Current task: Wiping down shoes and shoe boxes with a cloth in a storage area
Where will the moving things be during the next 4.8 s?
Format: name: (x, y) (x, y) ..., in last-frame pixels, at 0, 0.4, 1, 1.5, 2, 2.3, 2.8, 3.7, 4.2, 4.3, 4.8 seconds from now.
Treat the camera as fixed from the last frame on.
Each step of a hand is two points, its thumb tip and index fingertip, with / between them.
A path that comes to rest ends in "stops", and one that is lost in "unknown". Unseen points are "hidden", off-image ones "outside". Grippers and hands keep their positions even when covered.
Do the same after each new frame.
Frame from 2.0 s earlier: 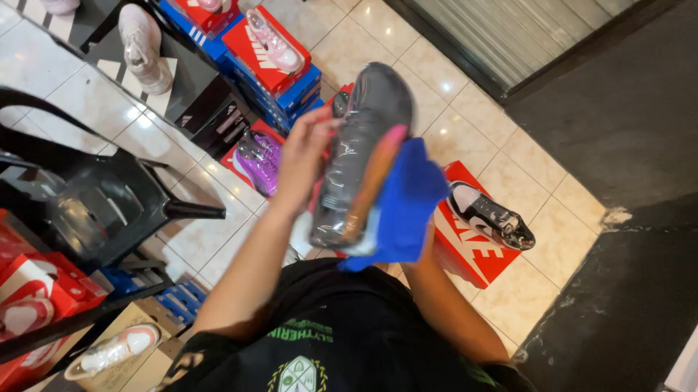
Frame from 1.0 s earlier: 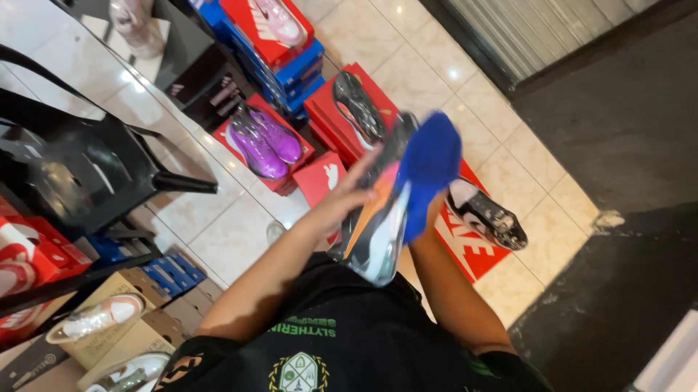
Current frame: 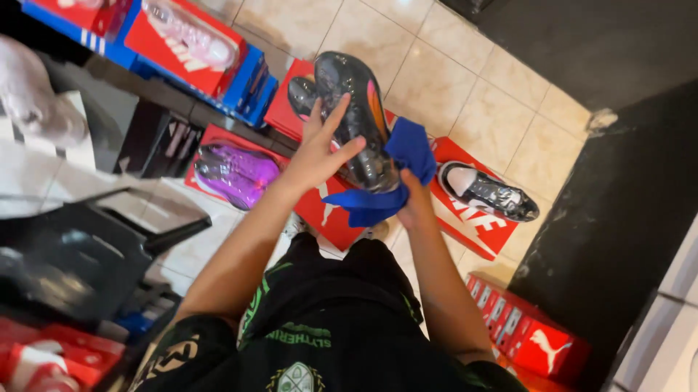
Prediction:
blue cloth: (399, 174) (408, 146) (402, 160) (400, 169) (431, 256) (452, 255) (524, 275) (566, 232) (541, 177) (510, 205) (486, 243)
black shoe with orange stripe: (356, 122) (372, 91) (344, 102) (352, 96) stops
black and white sneaker: (487, 192) (487, 192) (487, 192) (487, 192) (487, 192) (497, 198) (496, 203) (517, 231) (494, 230) (504, 212) (505, 186)
left hand: (366, 146)/(347, 97) (368, 109)/(390, 80) (354, 115)/(375, 92) (384, 106)/(391, 92) (389, 200)/(395, 191) (449, 206)/(478, 187) (490, 230)/(486, 190) (495, 248)/(500, 199) (514, 252)/(510, 185) (510, 220)/(490, 154) (465, 209)/(472, 175)
right hand: (398, 167)/(401, 155) (424, 113)/(413, 116) (403, 161)/(418, 151) (397, 173)/(417, 164) (459, 262)/(455, 251) (467, 269)/(466, 257) (522, 290)/(534, 287) (539, 262)/(532, 237) (541, 223)/(520, 206) (492, 237)/(491, 228) (425, 283)/(466, 264)

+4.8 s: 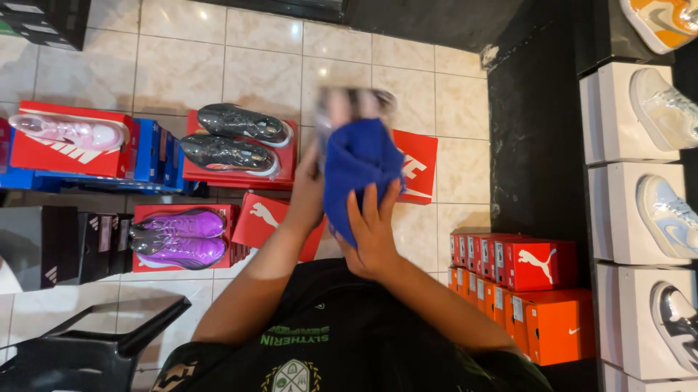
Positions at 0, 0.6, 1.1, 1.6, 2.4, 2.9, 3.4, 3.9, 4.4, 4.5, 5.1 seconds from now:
blue cloth: (360, 174) (382, 232) (401, 186) (346, 212) (364, 184) (372, 221) (334, 219) (399, 152) (401, 151) (395, 157) (397, 161)
black and white sneaker: (351, 122) (350, 173) (363, 155) (358, 173) (323, 192) (304, 219) (273, 222) (265, 223) stops
red Nike shoe box: (406, 166) (406, 166) (406, 166) (406, 166) (406, 166) (406, 166) (406, 166) (406, 166) (460, 53) (466, 58) (459, 98)
left hand: (338, 157)/(328, 127) (323, 171)/(329, 154) (332, 160)/(352, 139) (316, 185)/(327, 144) (309, 181)/(297, 155) (295, 236)/(295, 203) (282, 229)/(293, 215) (318, 162)/(313, 154) (341, 146)/(326, 143) (343, 144)/(325, 143) (336, 147)/(324, 145)
right hand: (334, 233)/(348, 197) (397, 153)/(380, 140) (403, 197)/(412, 176) (362, 269)/(369, 235) (384, 161)/(384, 146) (382, 224)/(381, 209) (339, 226)/(341, 212) (401, 157)/(411, 140) (395, 162)/(390, 140) (389, 132)/(390, 118) (402, 182)/(389, 172)

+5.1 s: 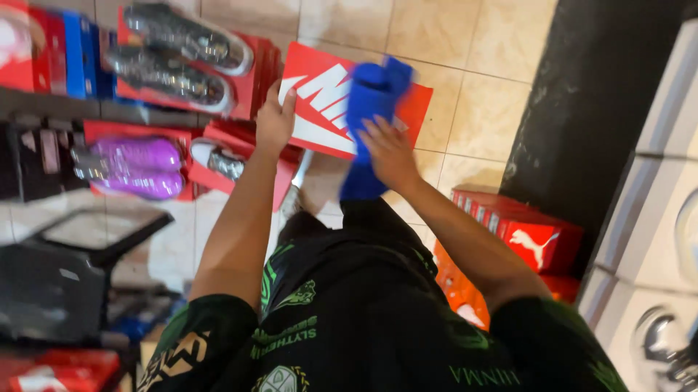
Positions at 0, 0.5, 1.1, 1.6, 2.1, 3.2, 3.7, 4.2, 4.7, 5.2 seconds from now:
blue cloth: (372, 118) (385, 153) (314, 248) (428, 252) (481, 268) (481, 255) (450, 239) (337, 211) (274, 204) (267, 200)
red Nike shoe box: (349, 106) (337, 139) (379, 151) (539, 257) (555, 252) (533, 268) (547, 259) stops
left hand: (292, 88)/(281, 81) (291, 92)/(282, 87) (302, 104)/(291, 100) (410, 195)/(398, 180) (493, 235)/(476, 204) (521, 250)/(513, 223) (456, 226)/(453, 221) (326, 199)/(326, 188) (195, 146)/(178, 139) (201, 144)/(185, 140)
right hand: (374, 147)/(358, 131) (410, 155)/(419, 157) (349, 227)/(340, 216) (444, 236)/(447, 223) (513, 267)/(505, 261) (493, 263)/(492, 260) (441, 249)/(466, 239) (334, 221)/(345, 189) (255, 188)/(256, 164) (255, 179)/(258, 167)

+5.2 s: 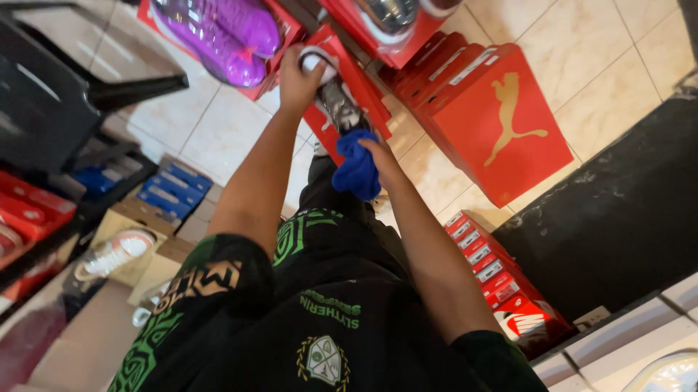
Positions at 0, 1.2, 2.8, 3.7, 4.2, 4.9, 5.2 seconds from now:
blue cloth: (356, 167) (494, 335) (489, 324) (541, 266) (576, 221) (532, 237) (432, 204)
black and white sneaker: (336, 98) (509, 312) hidden (529, 328) stops
left hand: (322, 63)/(304, 45) (514, 311)/(511, 296) unknown
right hand: (360, 141)/(363, 124) (502, 339)/(509, 345) (493, 327)/(495, 330) (519, 276)/(545, 261) (576, 240)/(598, 225) (540, 240)/(551, 213) (432, 212)/(447, 193)

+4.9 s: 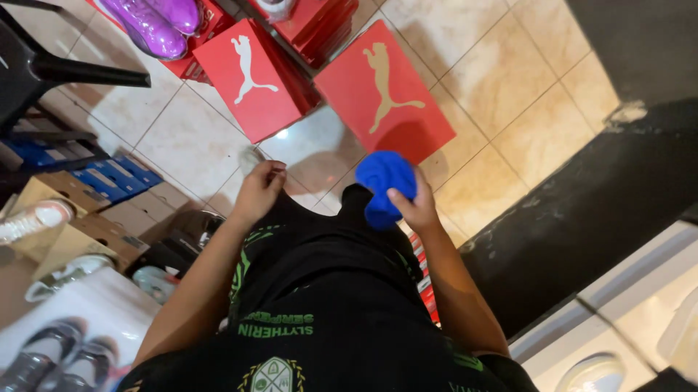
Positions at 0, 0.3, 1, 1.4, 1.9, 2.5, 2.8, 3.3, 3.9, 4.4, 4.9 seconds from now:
blue cloth: (385, 186) (307, 163) (278, 106) (251, 42) (267, 72) (294, 120) (272, 149) (232, 115) (268, 165) (275, 89) (253, 43)
red Puma shoe box with white logo: (249, 79) (249, 79) (251, 82) (251, 91) (251, 80) (249, 77) (250, 78) (260, 80) (252, 73) (233, 24) (235, 21)
left hand: (284, 176)/(286, 167) (219, 110)/(209, 89) (223, 53)/(214, 49) (217, 52)/(214, 53) (218, 48)/(218, 45) (217, 46)/(216, 48) (213, 47)/(215, 44) (221, 52)/(219, 48) (210, 44)/(203, 42) outside unknown
right hand: (391, 189)/(401, 163) (305, 169)/(323, 154) (250, 124)/(252, 102) (243, 36)/(257, 33) (253, 80)/(258, 57) (271, 129)/(283, 105) (289, 133)/(292, 136) (235, 107)/(235, 100) (272, 158)/(281, 154) (277, 88)/(292, 83) (255, 45)/(269, 45)

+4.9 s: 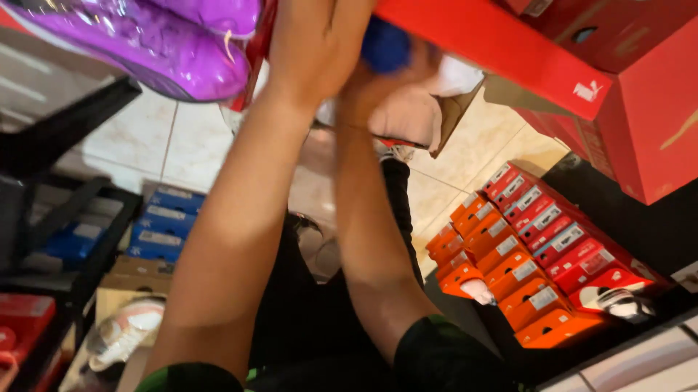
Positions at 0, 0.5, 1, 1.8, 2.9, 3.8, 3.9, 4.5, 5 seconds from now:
blue cloth: (385, 46) (418, 68) (411, 244) (457, 276) (519, 176) (523, 171) (518, 175) (572, 222) (468, 218)
red Puma shoe box with white logo: (610, 93) (471, 64) (445, 107) (484, 233) (608, 163) (571, 166) (569, 174) stops
right hand: (384, 46)/(428, 47) (450, 57)/(481, 68) (413, 239)/(401, 217) (462, 254)/(469, 226) (533, 174)/(532, 176) (536, 177)/(530, 173) (534, 180)/(527, 175) (571, 231)/(583, 226) (457, 238)/(478, 216)

